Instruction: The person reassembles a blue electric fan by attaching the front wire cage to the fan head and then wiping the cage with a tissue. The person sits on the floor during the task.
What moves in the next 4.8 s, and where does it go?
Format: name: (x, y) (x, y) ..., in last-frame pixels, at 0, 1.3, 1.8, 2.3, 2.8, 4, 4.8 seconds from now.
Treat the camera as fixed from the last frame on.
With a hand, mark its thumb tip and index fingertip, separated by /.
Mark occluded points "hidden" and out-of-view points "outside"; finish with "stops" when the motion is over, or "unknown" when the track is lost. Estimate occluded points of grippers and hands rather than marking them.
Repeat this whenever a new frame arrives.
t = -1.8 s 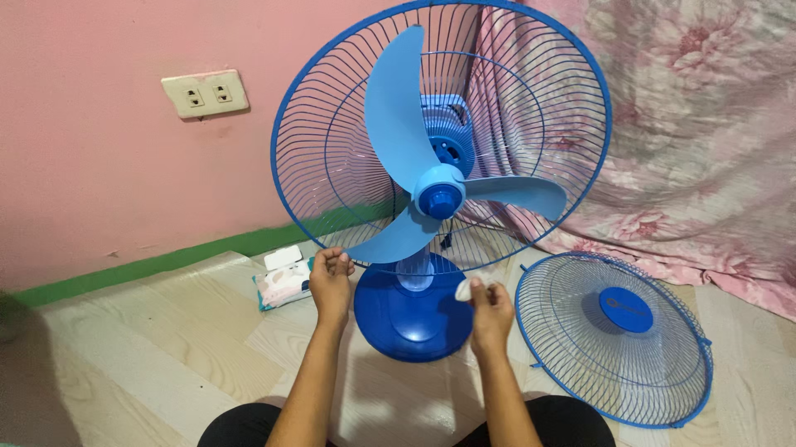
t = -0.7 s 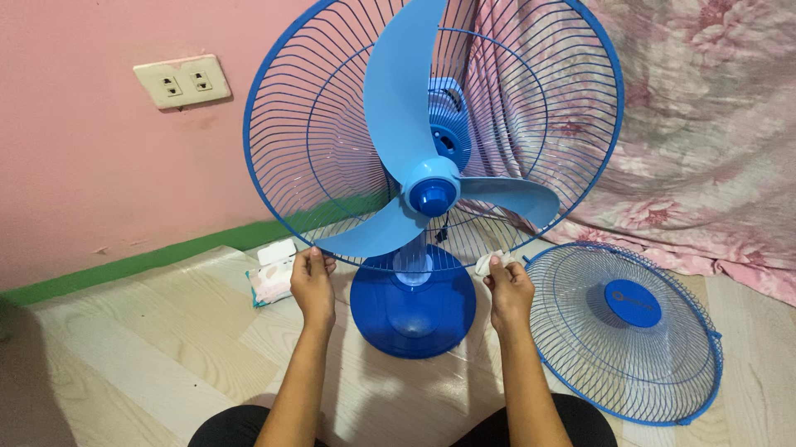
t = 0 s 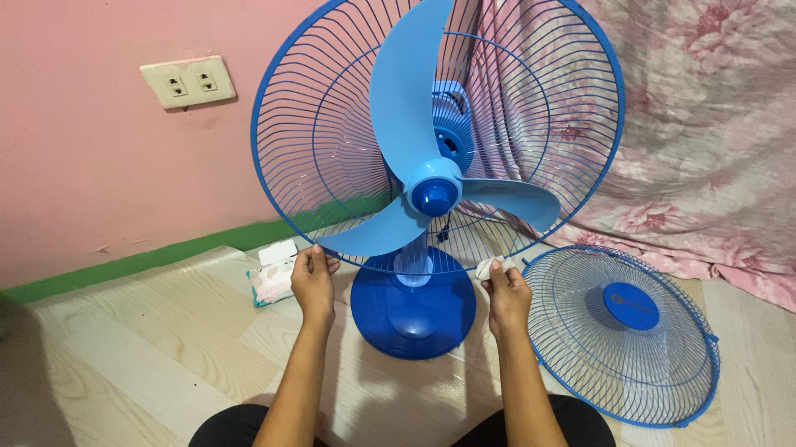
crumpled white tissue: (489, 267) (437, 315) (422, 321) (417, 326) (415, 335) hidden (357, 392)
left hand: (316, 246)/(327, 251) (407, 308)/(405, 300) (410, 316)/(410, 311) (405, 322)/(405, 318) (403, 332)/(406, 330) (441, 329)/(437, 320) (532, 314)/(529, 304)
right hand: (495, 262)/(488, 263) (439, 309)/(440, 305) (426, 315)/(430, 312) (424, 321)/(428, 317) (423, 333)/(427, 328) (452, 324)/(451, 315) (602, 325)/(601, 318)

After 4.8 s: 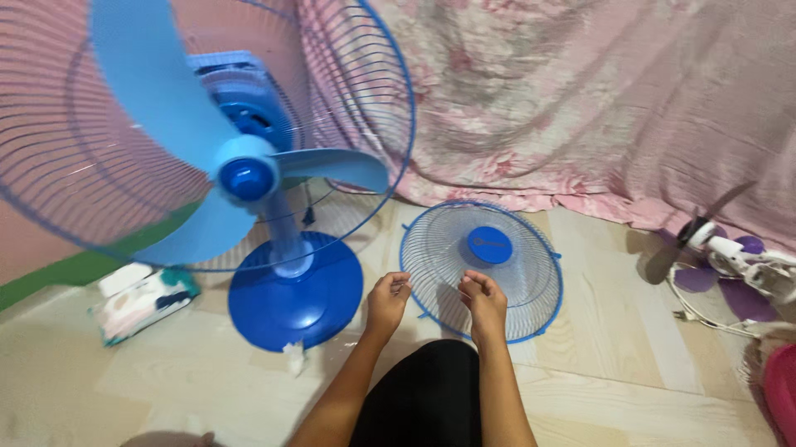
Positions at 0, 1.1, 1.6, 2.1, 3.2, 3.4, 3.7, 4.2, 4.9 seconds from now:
blue wire front fan cage: (483, 264) (483, 286) (487, 288) (487, 289) (490, 274) (484, 271) (487, 268) (472, 244) (410, 228)
left hand: (408, 285)/(406, 276) (434, 277)/(418, 262) (437, 284)/(407, 265) (440, 284)/(403, 270) (423, 279)/(379, 258) (411, 284)/(363, 260) (406, 288)/(355, 259) (366, 277)/(323, 248) (266, 281)/(237, 266)
right hand: (467, 279)/(467, 273) (556, 295)/(569, 303) (559, 301)/(569, 311) (556, 305)/(567, 314) (572, 290)/(584, 295) (576, 284)/(588, 288) (585, 282)/(599, 285) (582, 263)/(594, 267) (532, 251)/(552, 247)

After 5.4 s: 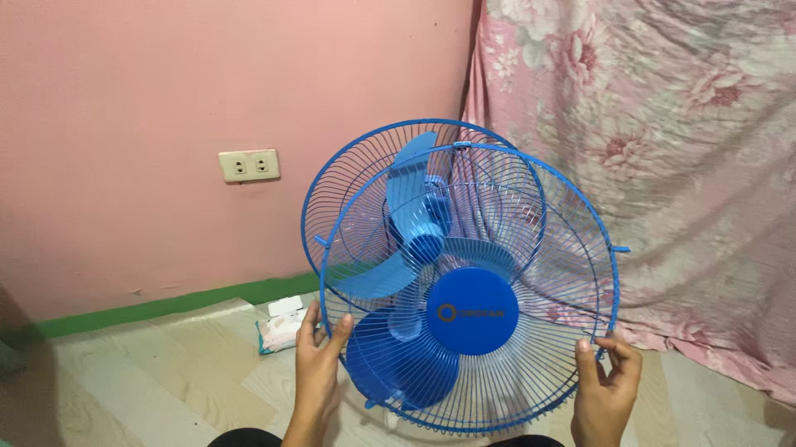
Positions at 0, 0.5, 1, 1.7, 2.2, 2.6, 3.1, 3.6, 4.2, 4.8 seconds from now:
blue wire front fan cage: (470, 296) (451, 287) (443, 287) (437, 282) (435, 285) (434, 289) (436, 279) (437, 236) (440, 220) (438, 216)
left hand: (345, 319)/(320, 305) (326, 312)/(312, 297) (336, 322)/(303, 303) (335, 321)/(299, 297) (334, 318)/(298, 299) (334, 317)/(298, 296) (338, 308)/(300, 290) (340, 276)/(300, 255) (349, 258)/(308, 236) (350, 250)/(307, 236)
right hand: (582, 348)/(602, 343) (552, 346)/(569, 340) (555, 355)/(562, 351) (573, 337)/(575, 318) (552, 330)/(556, 308) (551, 339)/(558, 316) (551, 326)/(558, 304) (548, 289)/(555, 265) (544, 270)/(555, 247) (542, 265)/(553, 244)

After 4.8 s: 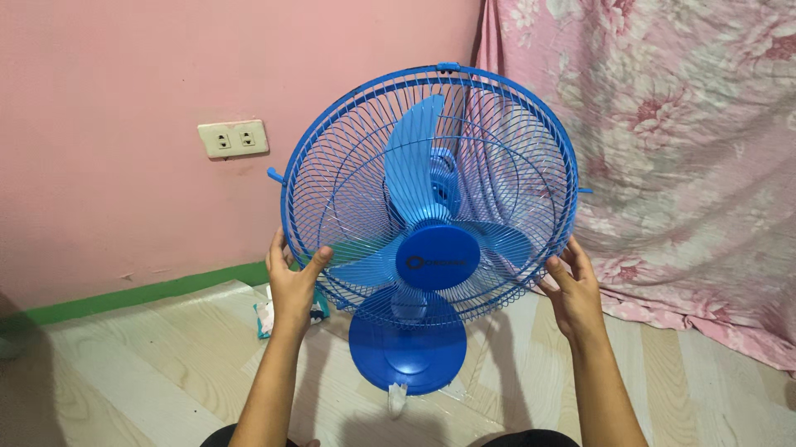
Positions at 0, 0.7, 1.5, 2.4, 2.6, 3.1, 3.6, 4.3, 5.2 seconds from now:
left hand: (330, 248)/(283, 230) (331, 250)/(285, 231) (329, 250)/(282, 225) (319, 246)/(283, 223) (299, 234)/(282, 220) (282, 230)/(282, 227) stops
right hand: (551, 257)/(564, 231) (550, 258)/(562, 233) (543, 263)/(559, 237) (563, 251)/(563, 231) (554, 250)/(547, 238) (550, 249)/(551, 244) (552, 251)/(555, 248) (550, 250)/(551, 247) (461, 307)/(456, 296)

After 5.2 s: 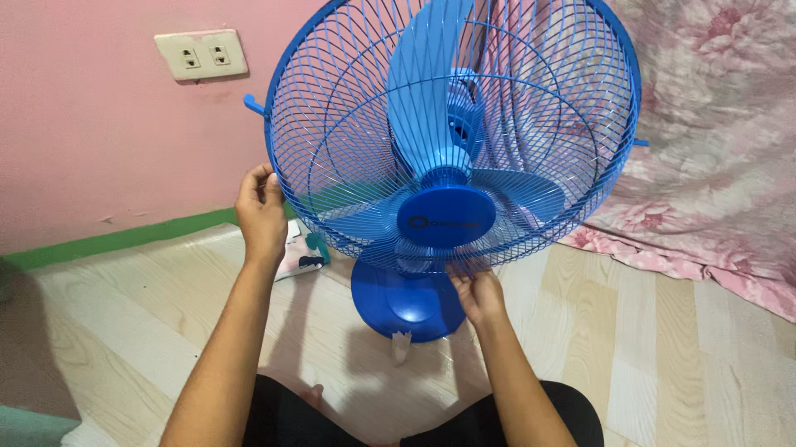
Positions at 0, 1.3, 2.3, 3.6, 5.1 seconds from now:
left hand: (275, 175)/(278, 169) (342, 249)/(338, 238) (265, 128)/(265, 120) (269, 129)/(266, 123) (263, 118)/(261, 111)
right hand: (473, 261)/(468, 249) (521, 251)/(525, 240) (632, 151)/(645, 135) (626, 145)/(629, 132) (637, 136)/(657, 122)

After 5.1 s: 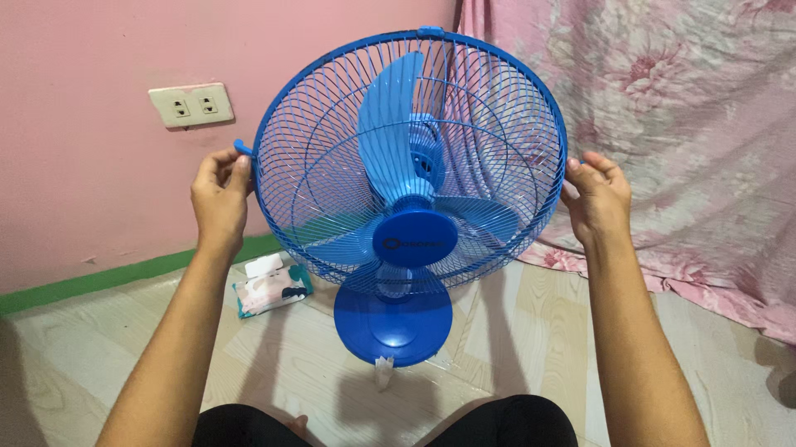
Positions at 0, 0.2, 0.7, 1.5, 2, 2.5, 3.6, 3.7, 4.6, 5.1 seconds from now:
left hand: (245, 160)/(243, 154) (251, 152)/(245, 141) (249, 151)/(242, 139) (251, 152)/(245, 145) (251, 154)/(246, 154) (254, 159)/(250, 164) (254, 159)/(257, 156) (253, 159)/(258, 156) (253, 171)/(258, 163) (251, 167)/(253, 158)
right hand: (574, 165)/(590, 152) (574, 160)/(588, 150) (567, 160)/(571, 149) (568, 160)/(571, 150) (570, 161)/(571, 153) (570, 161)/(573, 151) (573, 163)/(577, 156) stops

